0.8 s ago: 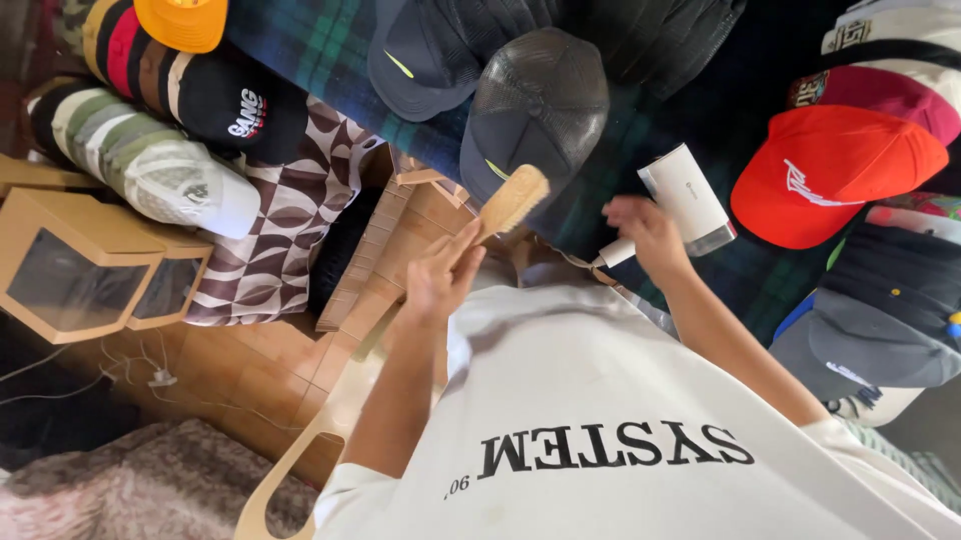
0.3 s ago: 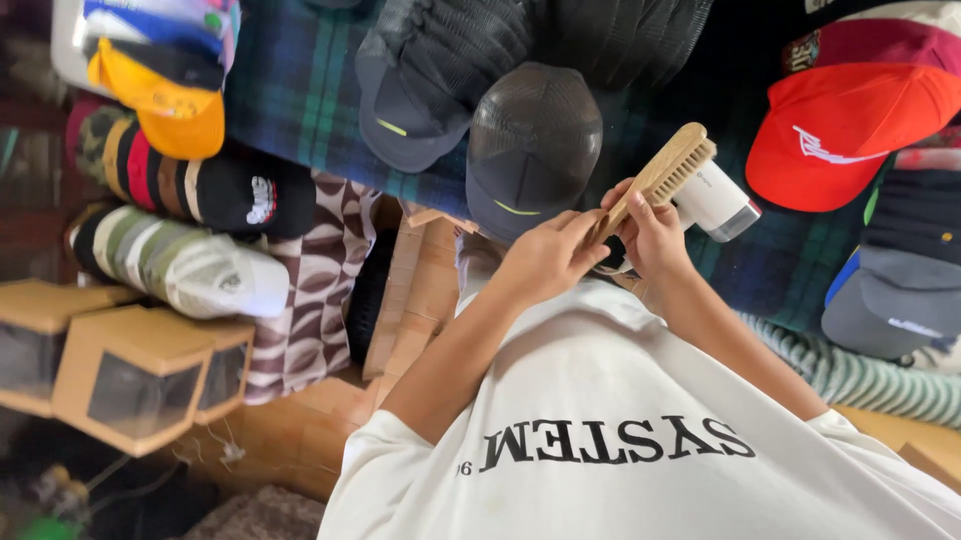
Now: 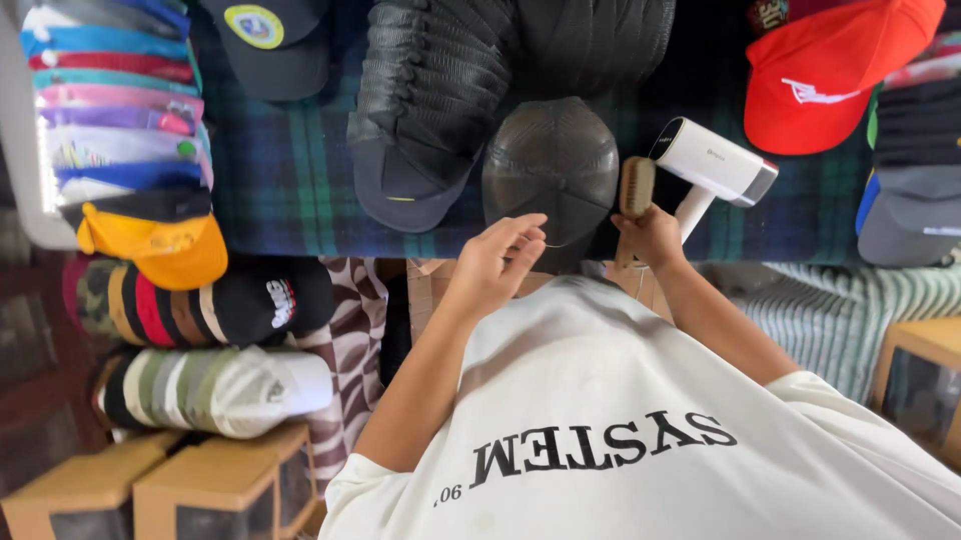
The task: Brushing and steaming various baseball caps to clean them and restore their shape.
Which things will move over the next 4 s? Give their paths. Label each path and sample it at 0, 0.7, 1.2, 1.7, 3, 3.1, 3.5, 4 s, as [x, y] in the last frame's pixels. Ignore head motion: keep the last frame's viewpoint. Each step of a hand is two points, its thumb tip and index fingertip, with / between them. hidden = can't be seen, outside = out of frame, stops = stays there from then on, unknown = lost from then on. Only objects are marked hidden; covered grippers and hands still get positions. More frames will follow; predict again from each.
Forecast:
left hand: [540, 246]/[543, 220] [493, 220]/[502, 221] [495, 214]/[501, 223] [486, 217]/[503, 224] [527, 154]/[528, 115] [518, 150]/[520, 111] [481, 145]/[503, 120] [471, 148]/[480, 120]
right hand: [614, 218]/[634, 213] [607, 224]/[595, 217] [600, 220]/[591, 217] [587, 228]/[580, 218] [574, 159]/[591, 119] [586, 150]/[598, 116] [623, 149]/[607, 129] [646, 160]/[635, 125]

